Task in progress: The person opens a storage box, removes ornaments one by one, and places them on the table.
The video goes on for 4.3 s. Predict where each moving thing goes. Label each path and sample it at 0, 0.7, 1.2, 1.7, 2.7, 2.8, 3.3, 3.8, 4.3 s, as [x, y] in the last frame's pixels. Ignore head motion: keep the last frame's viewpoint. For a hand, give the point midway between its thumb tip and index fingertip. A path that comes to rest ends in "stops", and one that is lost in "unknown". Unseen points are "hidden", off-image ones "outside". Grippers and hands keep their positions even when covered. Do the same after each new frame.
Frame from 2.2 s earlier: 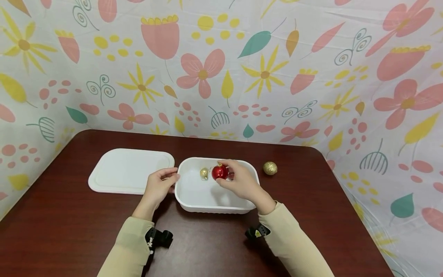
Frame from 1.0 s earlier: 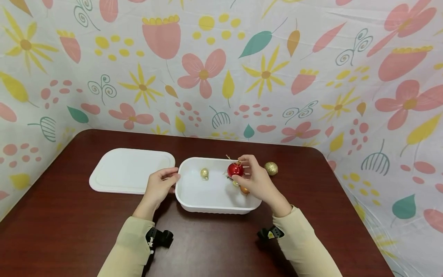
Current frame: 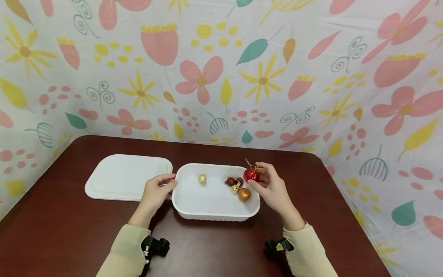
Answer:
large shiny red ball ornament: [251, 176] [266, 176] [274, 176] [281, 176] [284, 180] stops
right hand: [260, 173] [274, 174] [283, 173] [289, 175] [291, 180] [291, 180] [290, 182] stops

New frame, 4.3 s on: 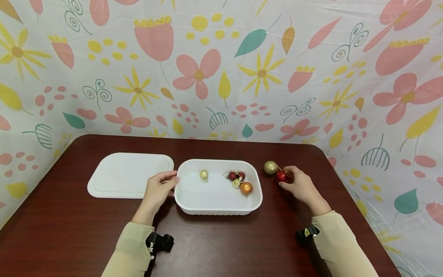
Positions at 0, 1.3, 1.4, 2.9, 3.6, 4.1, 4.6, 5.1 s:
large shiny red ball ornament: [282, 176] [284, 166] stops
right hand: [289, 175] [291, 172] [291, 172] [271, 171] [258, 171] [244, 171] [232, 171] [219, 169]

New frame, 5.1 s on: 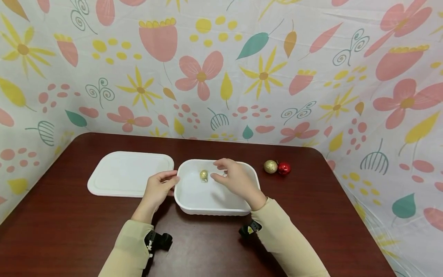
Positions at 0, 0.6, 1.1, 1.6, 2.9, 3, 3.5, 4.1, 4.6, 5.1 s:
small gold ball ornament: [204, 175] [204, 175] [204, 175] [203, 175] [212, 176] [214, 176] [221, 176] [231, 174] [239, 173] [249, 173]
right hand: [220, 170] [212, 171] [210, 173] [210, 177] [217, 175] [219, 176] [227, 177] [236, 176] [245, 173] [255, 174]

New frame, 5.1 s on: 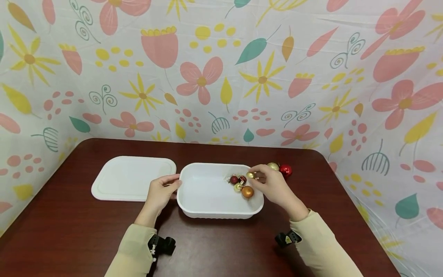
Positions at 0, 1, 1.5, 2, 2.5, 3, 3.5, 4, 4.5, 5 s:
small gold ball ornament: [250, 175] [265, 176] [273, 178] [276, 180] [277, 181] [276, 183] stops
right hand: [256, 176] [271, 176] [279, 178] [284, 180] [285, 180] [283, 183] [283, 183] [283, 181] [283, 177] [276, 175]

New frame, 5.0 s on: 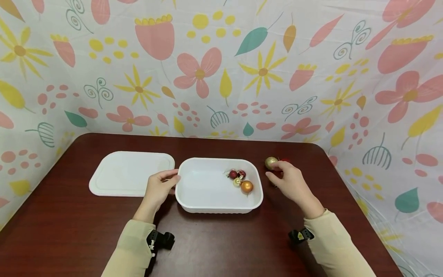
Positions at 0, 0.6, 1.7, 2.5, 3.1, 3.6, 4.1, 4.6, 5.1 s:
orange ball ornament: [246, 186] [246, 186] [246, 186] [246, 186] [245, 186] [245, 187] [244, 185] [245, 181] [249, 176]
right hand: [276, 170] [266, 173] [257, 177] [249, 181] [251, 188] [250, 189] [250, 188] [250, 182] [255, 177]

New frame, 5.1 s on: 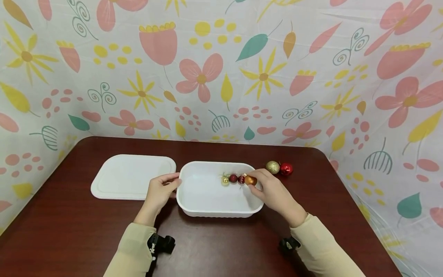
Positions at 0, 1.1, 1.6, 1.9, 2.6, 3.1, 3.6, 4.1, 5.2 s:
orange ball ornament: [251, 180] [266, 175] [276, 175] [281, 173] [288, 179] [290, 184] [288, 185] [287, 183] [280, 177]
right hand: [256, 181] [275, 175] [284, 174] [290, 172] [296, 179] [299, 185] [298, 187] [296, 182] [285, 173]

